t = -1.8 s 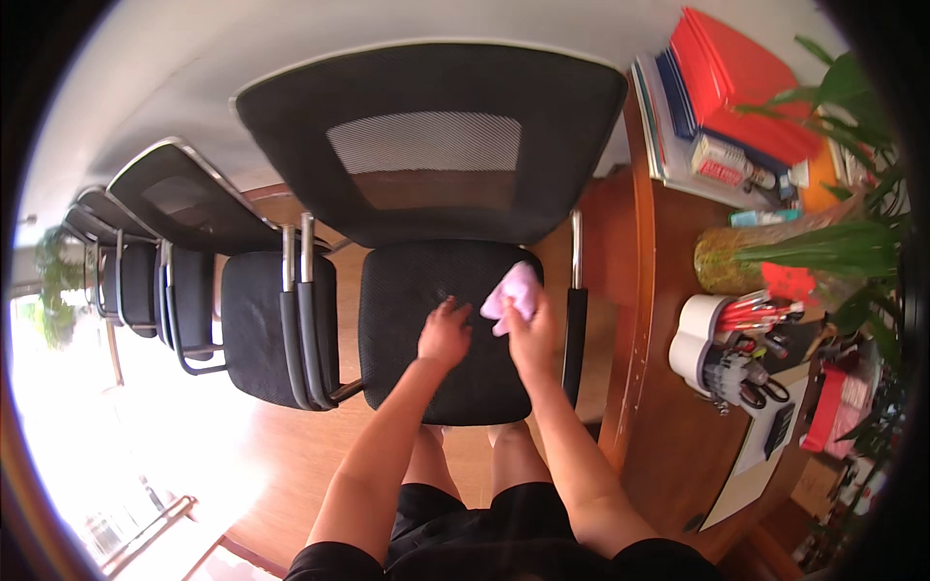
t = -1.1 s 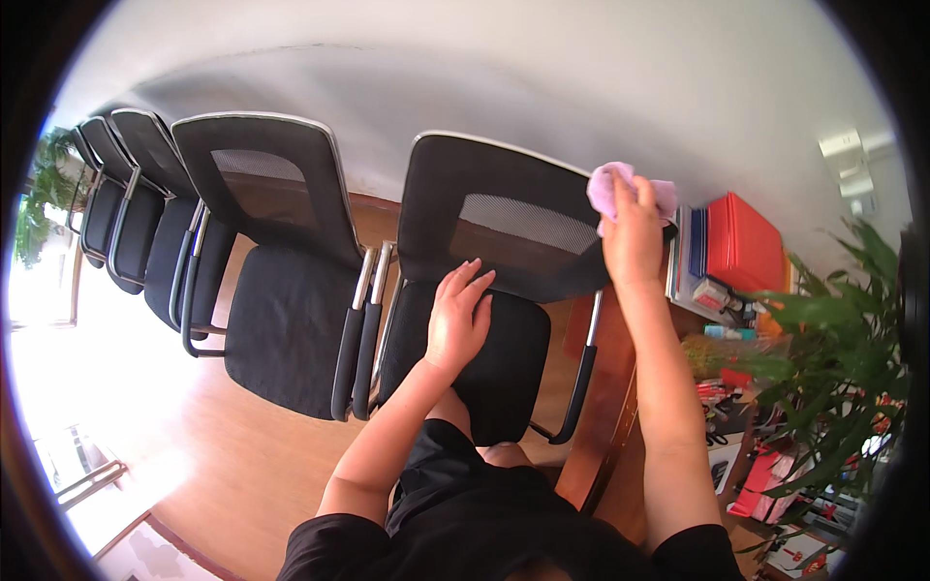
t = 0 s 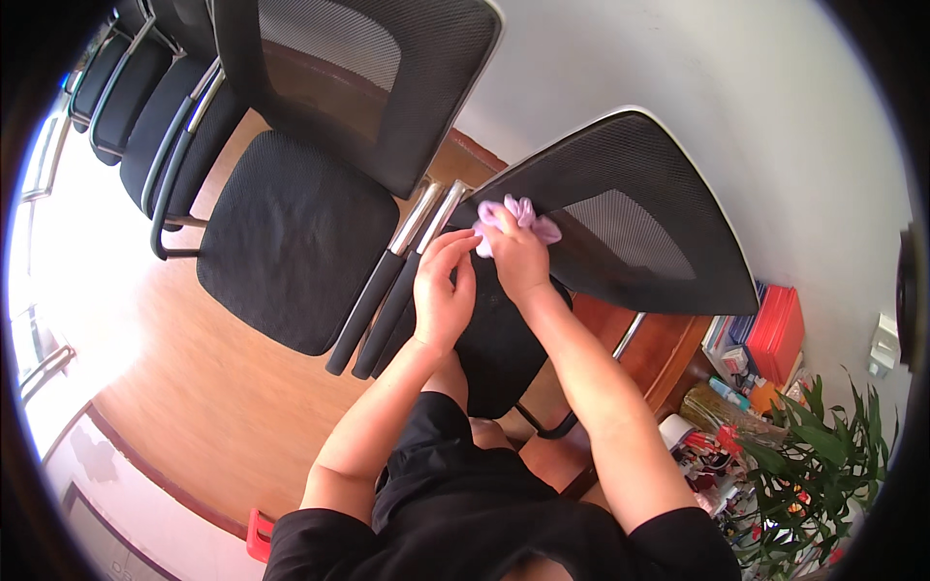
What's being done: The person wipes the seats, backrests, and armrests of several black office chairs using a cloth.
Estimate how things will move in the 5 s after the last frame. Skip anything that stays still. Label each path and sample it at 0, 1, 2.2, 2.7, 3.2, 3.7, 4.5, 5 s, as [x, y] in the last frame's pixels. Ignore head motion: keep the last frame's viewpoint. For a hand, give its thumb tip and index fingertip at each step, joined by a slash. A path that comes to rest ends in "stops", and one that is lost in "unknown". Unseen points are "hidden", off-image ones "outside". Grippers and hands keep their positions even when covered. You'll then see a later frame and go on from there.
light purple cloth: [511, 224] [707, 300] [590, 371] [593, 363] [624, 344] [554, 305] [541, 309] [411, 369]
black mesh-back office chair: [530, 308] [530, 308] [530, 308] [523, 286] [528, 262] [525, 259] stops
left hand: [465, 258]/[475, 243] [676, 198]/[697, 172] [361, 319]/[384, 290] [369, 304]/[395, 276] [411, 284]/[439, 257] [407, 284]/[435, 260] [416, 283]/[439, 263] [402, 292]/[416, 262]
right hand: [490, 236]/[485, 221] [692, 311]/[702, 294] [572, 366]/[603, 368] [581, 359]/[599, 365] [617, 338]/[641, 340] [546, 317]/[553, 296] [537, 311]/[546, 296] [418, 374]/[418, 350]

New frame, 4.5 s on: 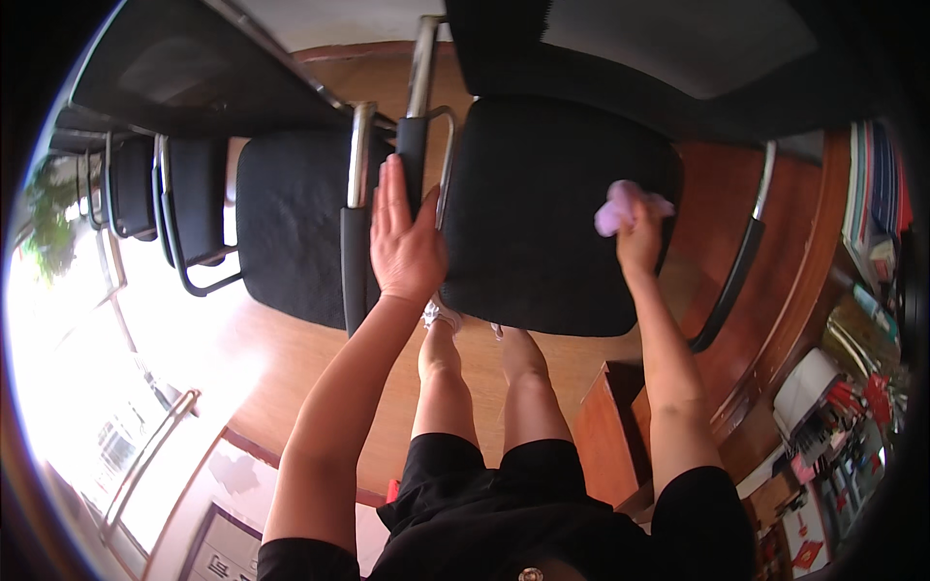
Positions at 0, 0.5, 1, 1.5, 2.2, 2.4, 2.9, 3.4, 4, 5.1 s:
light purple cloth: [628, 208] [466, 325] [364, 253] [363, 282] [373, 286] [377, 249] [406, 221] [409, 221] [407, 223] [427, 219]
black mesh-back office chair: [298, 160] [298, 160] [298, 160] [298, 160] [296, 162] [300, 136] [306, 126] [310, 127] [306, 122] [342, 116]
left hand: [420, 224]/[441, 189] [399, 242]/[392, 201] [385, 302]/[397, 301] [383, 306]/[391, 298] [194, 252]/[180, 222] [188, 221]/[179, 188] [195, 228]/[184, 193] [202, 171]/[206, 177] [201, 168]/[197, 174] [186, 202]/[167, 187]
right hand: [624, 211]/[629, 189] [476, 330]/[469, 300] [336, 279]/[351, 253] [364, 307]/[341, 287] [356, 301]/[342, 291] [362, 268]/[348, 255] [387, 247]/[374, 234] [396, 249]/[382, 231] [394, 249]/[382, 230] [417, 246]/[403, 227]

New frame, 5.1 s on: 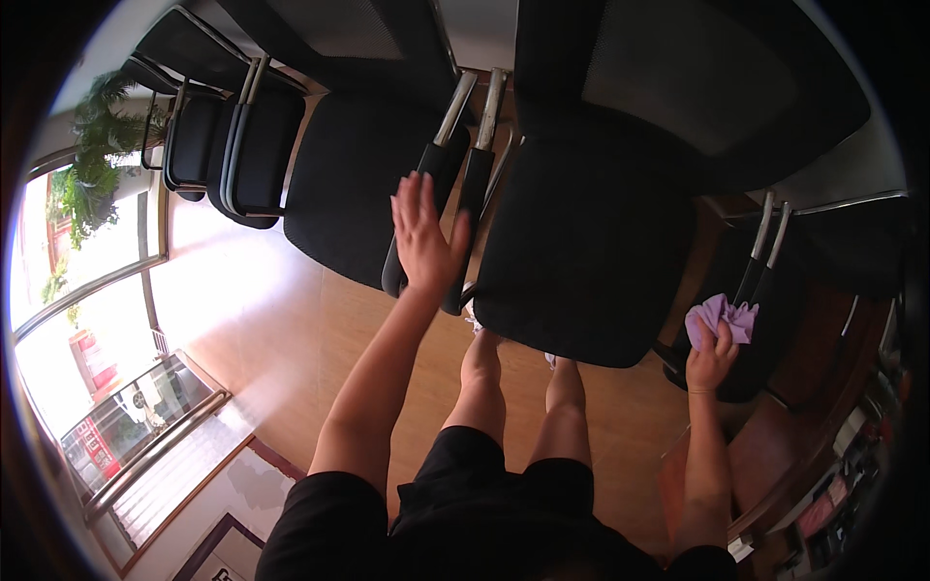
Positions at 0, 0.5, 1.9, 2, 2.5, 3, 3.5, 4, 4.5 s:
light purple cloth: [721, 320] [717, 322] [709, 317] [712, 317] [711, 318] [631, 321] [544, 274] [665, 185] [575, 149]
left hand: [462, 213]/[428, 177] [459, 250]/[465, 201] [452, 238]/[452, 189] [454, 236]/[455, 187] [453, 226]/[453, 176] [477, 269]/[488, 233] [503, 319]/[519, 297] [489, 328]/[502, 318] [485, 330]/[498, 323]
right hand: [702, 335]/[700, 319] [696, 338]/[697, 321] [691, 333]/[690, 317] [693, 334]/[690, 319] [687, 332]/[688, 319] [624, 332]/[625, 317] [529, 284]/[552, 265] [646, 179]/[652, 180] [570, 153]/[567, 137]

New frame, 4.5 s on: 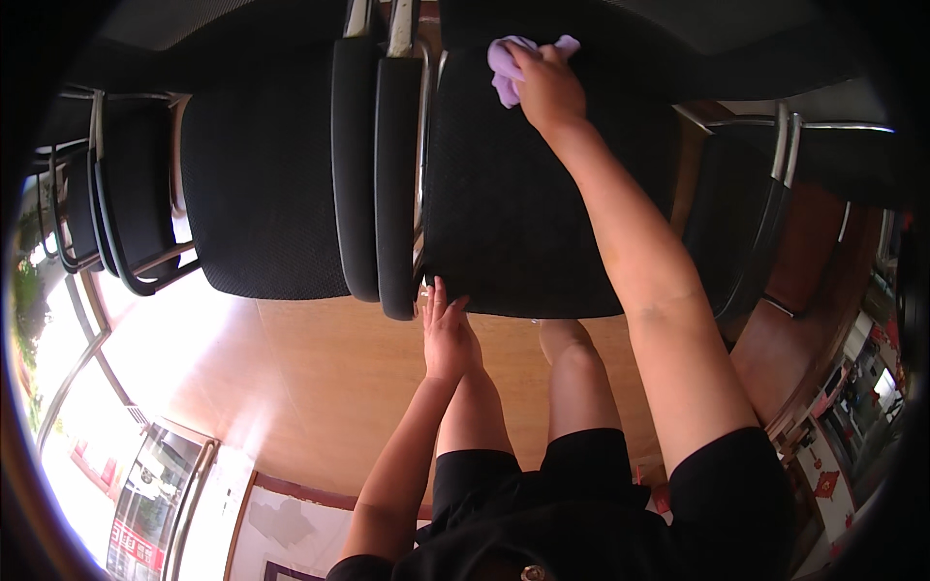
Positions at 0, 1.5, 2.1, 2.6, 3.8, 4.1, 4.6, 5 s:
light purple cloth: [520, 64] [397, 101] [394, 10] [384, 47] outside hidden hidden hidden
left hand: [454, 316]/[467, 302] [346, 271]/[317, 225] [400, 151]/[348, 100] [398, 151]/[345, 99] [398, 151]/[349, 99] [395, 154]/[344, 102] [362, 161]/[318, 113] [365, 158]/[322, 109]
right hand: [515, 69]/[507, 51] [399, 152]/[364, 118] [385, 37]/[359, 13] [384, 78]/[367, 52] outside unknown

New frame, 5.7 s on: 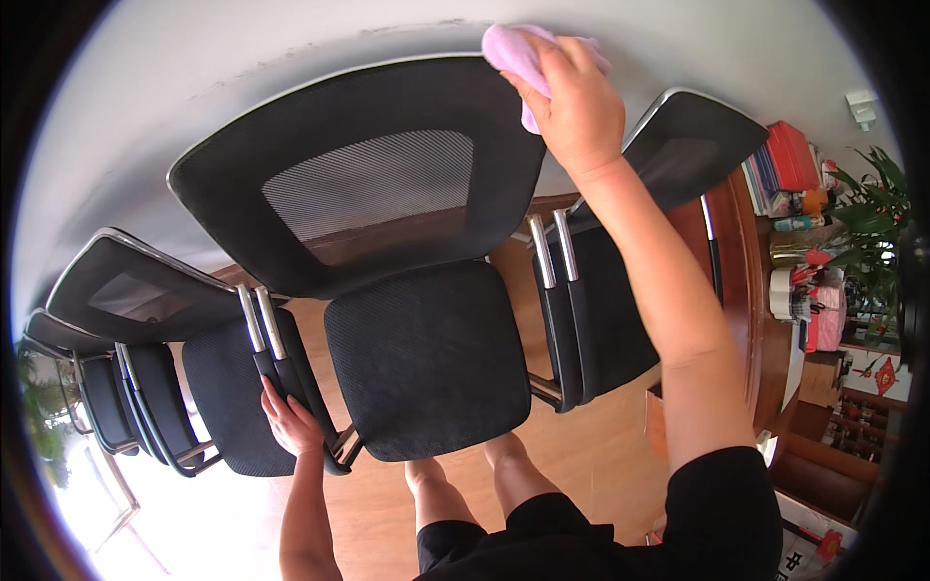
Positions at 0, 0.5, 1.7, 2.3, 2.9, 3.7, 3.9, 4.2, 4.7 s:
light purple cloth: [535, 58] [538, 210] [426, 281] [490, 265] [336, 304] [468, 269] [413, 407] [367, 358] [421, 438]
right hand: [508, 70]/[529, 43] [538, 204]/[551, 188] [413, 284]/[418, 273] [484, 277]/[489, 265] [337, 329]/[327, 311] [444, 286]/[450, 263] [413, 411]/[410, 393] [377, 376]/[357, 368] [408, 437]/[405, 414]

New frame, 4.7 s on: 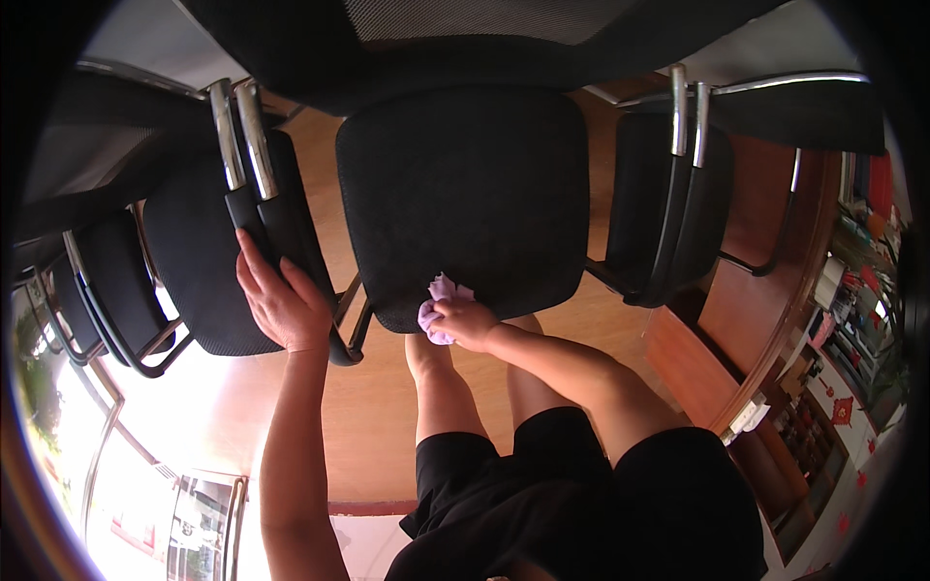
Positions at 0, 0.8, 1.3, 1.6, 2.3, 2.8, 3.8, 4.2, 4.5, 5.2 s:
light purple cloth: [442, 306] [519, 307] [565, 262] [497, 257] [509, 261] [385, 222] outside hidden [781, 101] [249, 75]
left hand: [283, 260]/[237, 232] [275, 261]/[232, 233] [270, 256]/[231, 227] [275, 252]/[233, 225] [284, 252]/[239, 226] [302, 248]/[249, 221] [284, 244]/[277, 196] unknown
right hand: [427, 305]/[425, 274] [528, 316]/[517, 301] [546, 279]/[550, 257] [499, 273]/[494, 243] [515, 271]/[510, 248] [393, 238]/[381, 220] [391, 11]/outside unknown

